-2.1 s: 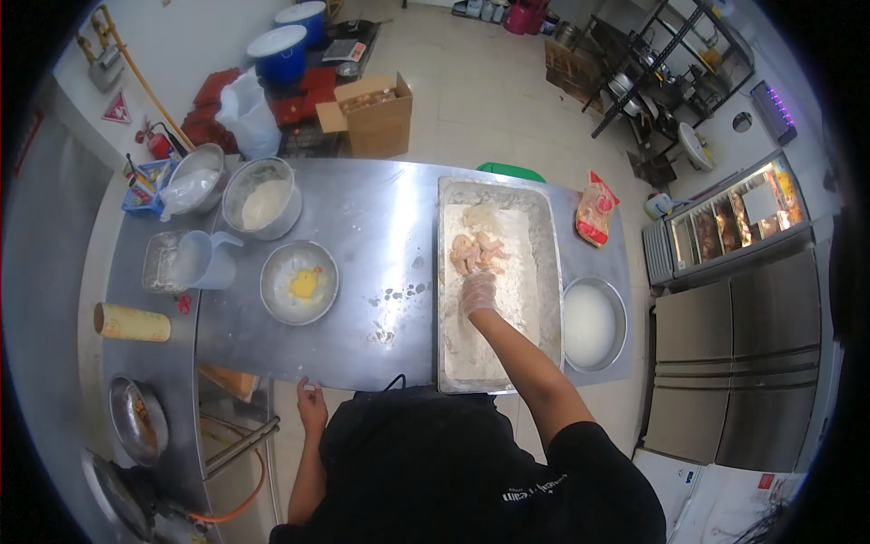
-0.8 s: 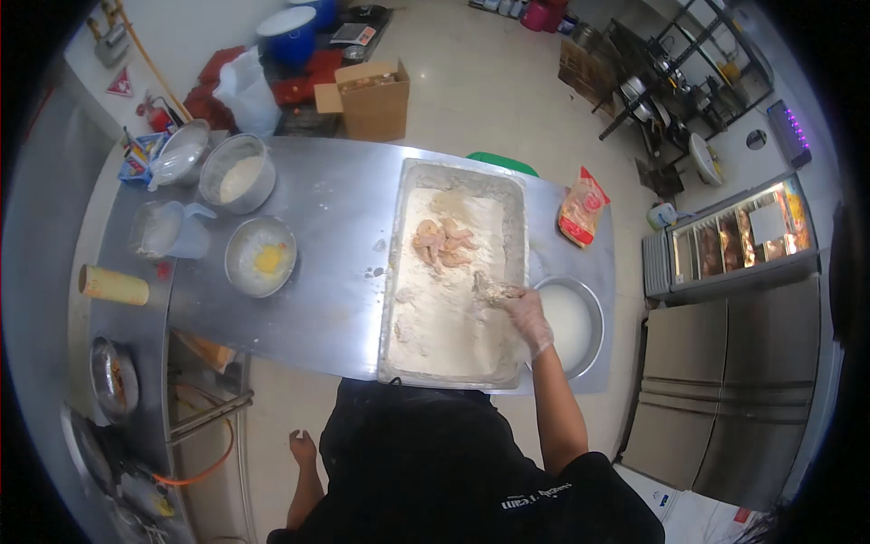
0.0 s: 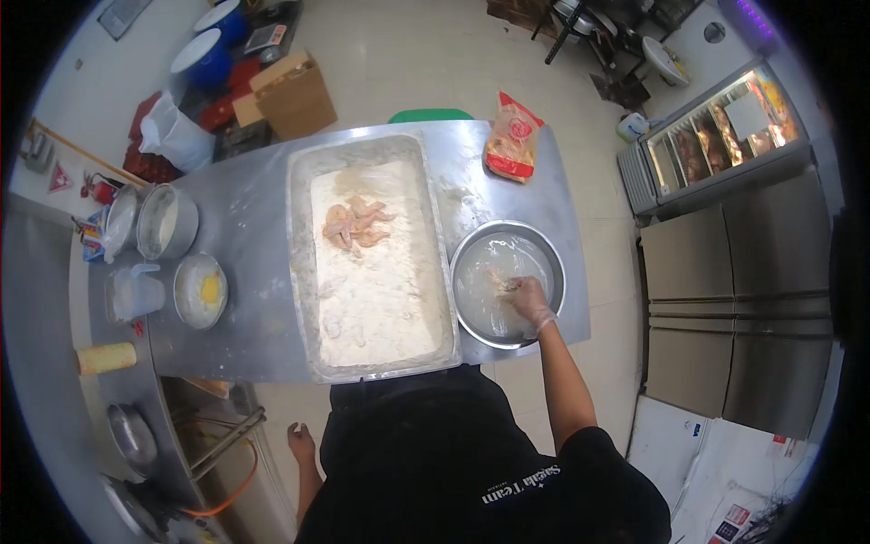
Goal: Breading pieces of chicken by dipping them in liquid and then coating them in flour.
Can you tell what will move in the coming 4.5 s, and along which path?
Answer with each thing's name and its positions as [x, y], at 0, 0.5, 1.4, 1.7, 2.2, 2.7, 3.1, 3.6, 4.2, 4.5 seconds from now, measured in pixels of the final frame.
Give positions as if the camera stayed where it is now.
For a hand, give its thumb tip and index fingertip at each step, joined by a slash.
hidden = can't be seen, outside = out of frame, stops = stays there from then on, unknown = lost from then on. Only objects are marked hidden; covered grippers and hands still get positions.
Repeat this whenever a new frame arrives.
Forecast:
chicken wing piece: [500, 283] [502, 287] [505, 291] [508, 286] [516, 280] [523, 278] [517, 276] [382, 230] [356, 248] [356, 248]
left hand: [303, 422]/[296, 421] [313, 430]/[306, 430] [306, 424]/[299, 422] [307, 428]/[301, 426] [308, 434]/[303, 433] [311, 431]/[304, 430] [312, 431]/[306, 429] [296, 434]/[292, 432] [284, 432]/[284, 433] [261, 407]/[262, 406]
right hand: [503, 293]/[507, 287] [503, 302]/[510, 298] [506, 296]/[518, 293] [510, 291]/[519, 283] [519, 283]/[525, 278] [530, 279]/[537, 277] [519, 276]/[528, 274] [389, 232]/[392, 220] [352, 283]/[350, 278] [372, 289]/[374, 290]

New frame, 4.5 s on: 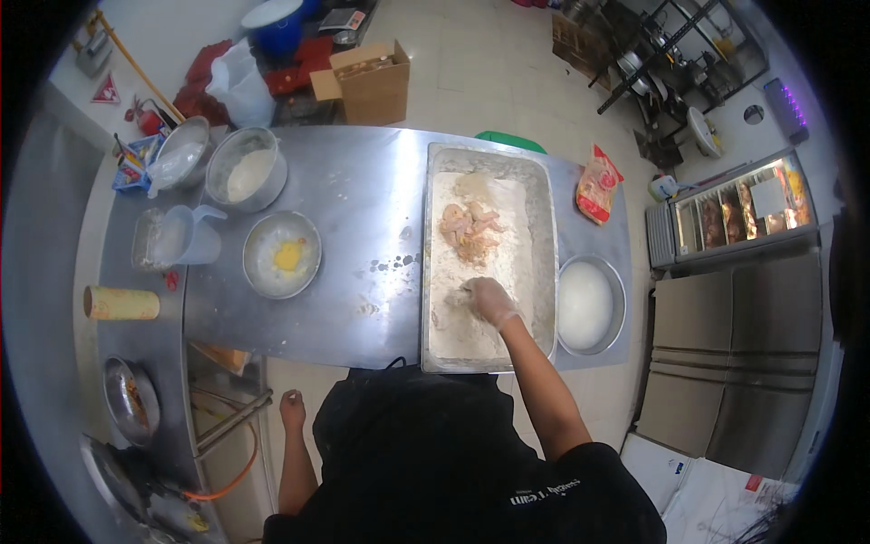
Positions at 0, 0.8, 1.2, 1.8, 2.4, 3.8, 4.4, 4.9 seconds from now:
chicken wing piece: hidden [451, 309] [500, 311] [573, 304] [569, 306] [472, 253] stops
left hand: [297, 390]/[296, 390] [303, 395]/[300, 396] [316, 407]/[312, 408] [332, 412]/[328, 411] [346, 437]/[342, 436] [336, 430]/[335, 428] [322, 397]/[320, 398] [317, 404]/[315, 404]
right hand: [470, 290]/[470, 291] [455, 306]/[453, 307] [505, 313]/[501, 305] [575, 304]/[578, 296] [568, 316]/[571, 302] [515, 298]/[515, 295] [462, 326]/[464, 330] [478, 320]/[479, 324]

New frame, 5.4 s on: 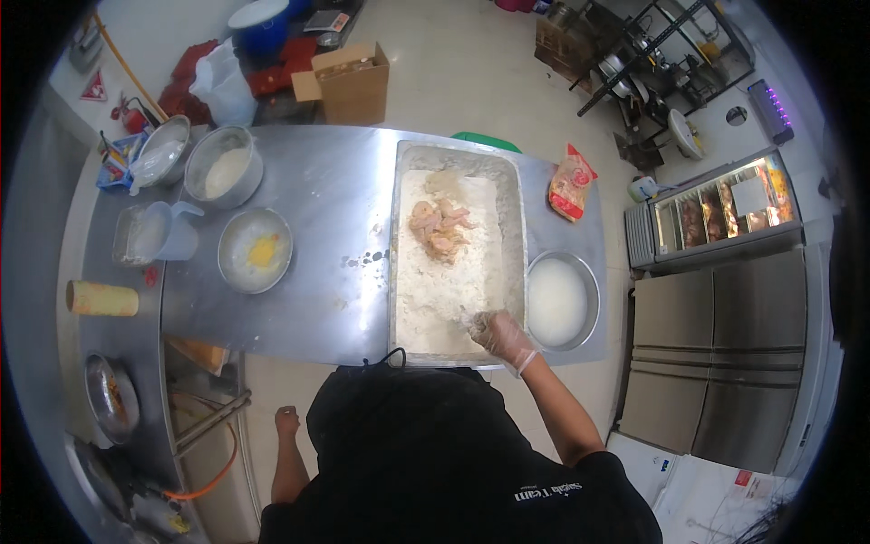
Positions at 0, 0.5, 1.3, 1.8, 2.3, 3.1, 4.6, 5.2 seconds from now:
chicken wing piece: [472, 325] [517, 295] [539, 313] [561, 307] [454, 241] [444, 249] hidden hidden
small floured chicken piece: hidden hidden hidden hidden hidden hidden [486, 312] [567, 308]
left hand: [294, 403]/[292, 403] [323, 421]/[316, 421] unknown
right hand: [476, 330]/[481, 326] [530, 301]/[532, 296] [544, 313]/[546, 304] [565, 308]/[565, 305] [465, 243]/[464, 232] [438, 303]/[435, 301] [487, 313]/[484, 310] [565, 305]/[562, 305]

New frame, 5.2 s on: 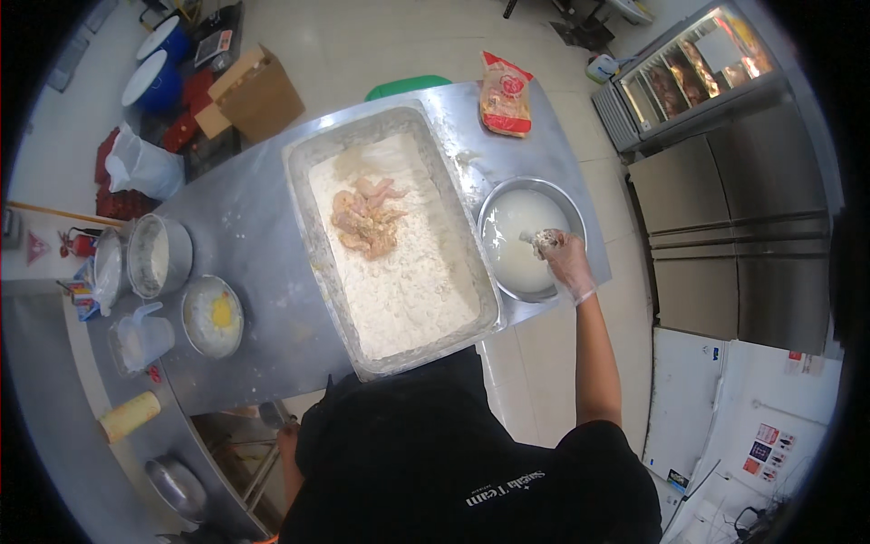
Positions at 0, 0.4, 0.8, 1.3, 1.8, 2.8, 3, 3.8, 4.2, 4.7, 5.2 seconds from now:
pile of raw chicken pieces: [367, 216] [367, 216] [367, 216] [367, 216] [367, 216] [367, 216] [367, 216] [367, 216] [367, 216] [356, 236] [364, 278]
small floured chicken piece: [544, 242] [533, 244] [529, 249] [542, 241] [419, 220] hidden hidden hidden hidden hidden hidden
right hand: [540, 240]/[538, 241] [527, 243]/[529, 241] [523, 250]/[526, 248] [538, 242]/[542, 239] [418, 229]/[415, 217] [434, 273]/[443, 259] [450, 276]/[453, 256] [386, 329]/[400, 302] [381, 251]/[383, 251] [362, 228]/[365, 232] [354, 219]/[355, 206]

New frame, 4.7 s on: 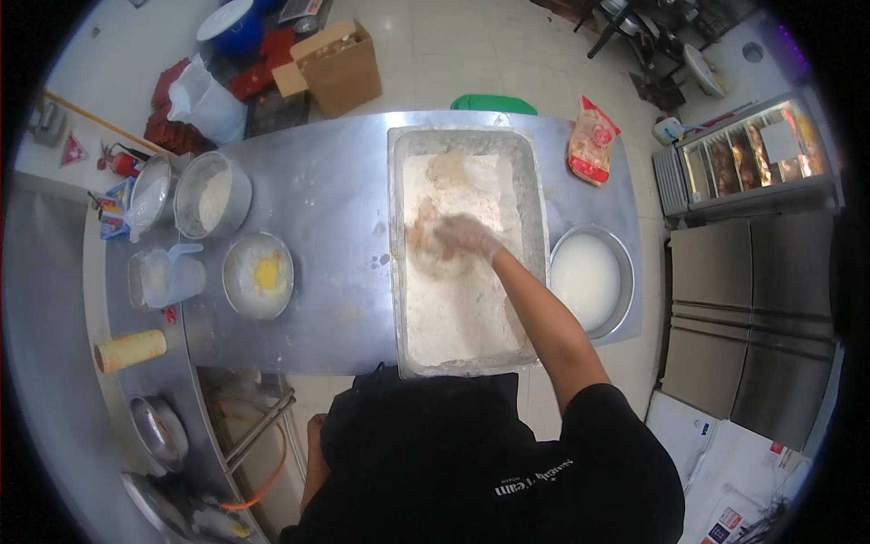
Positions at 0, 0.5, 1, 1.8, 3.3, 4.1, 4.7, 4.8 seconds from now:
rectangular metal flour tray: [469, 250] [469, 250] [469, 250] [451, 251] [457, 249] [454, 252] [466, 258] [465, 261]
pile of raw chicken pieces: [435, 237] [439, 280] [439, 280] hidden hidden hidden hidden hidden
left hand: [326, 414]/[328, 417] [324, 414]/[325, 418] [325, 408]/[327, 410] [357, 348]/[359, 331] [364, 346]/[365, 327] [362, 346]/[360, 327] [386, 370]/[391, 360] [383, 370]/[388, 360]
right hand: [438, 230]/[438, 234] [426, 218]/[429, 206] [487, 311]/[491, 311] [431, 232]/[434, 222] [434, 275]/[446, 268] [399, 284]/[407, 265] [477, 309]/[491, 309] [476, 308]/[484, 304]

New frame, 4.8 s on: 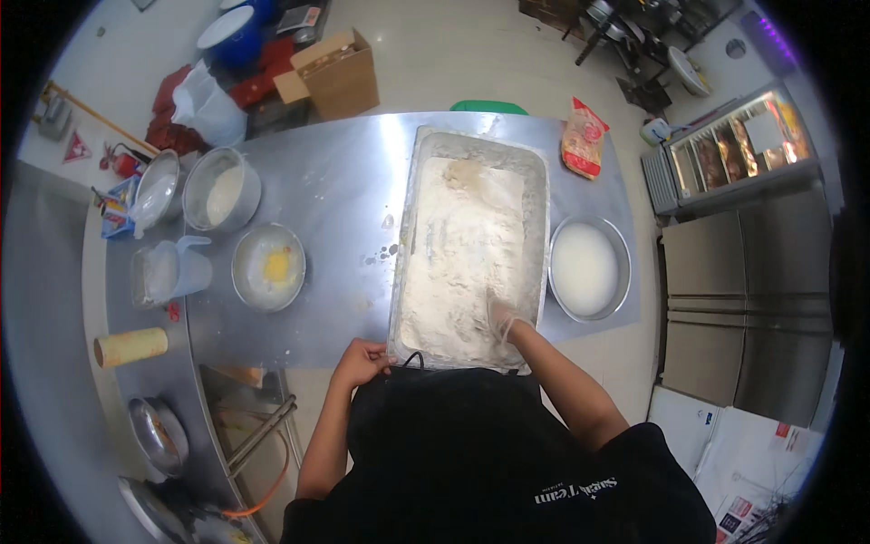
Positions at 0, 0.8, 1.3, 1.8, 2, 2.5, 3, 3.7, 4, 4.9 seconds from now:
right hand: [480, 298]/[487, 295] [453, 296]/[434, 298] [483, 245]/[481, 232] [452, 260]/[463, 242] [424, 243]/[431, 226] [441, 281]/[444, 277] [439, 319]/[440, 311] [436, 300]/[439, 294] [475, 236]/[485, 232] [471, 291]/[479, 302]

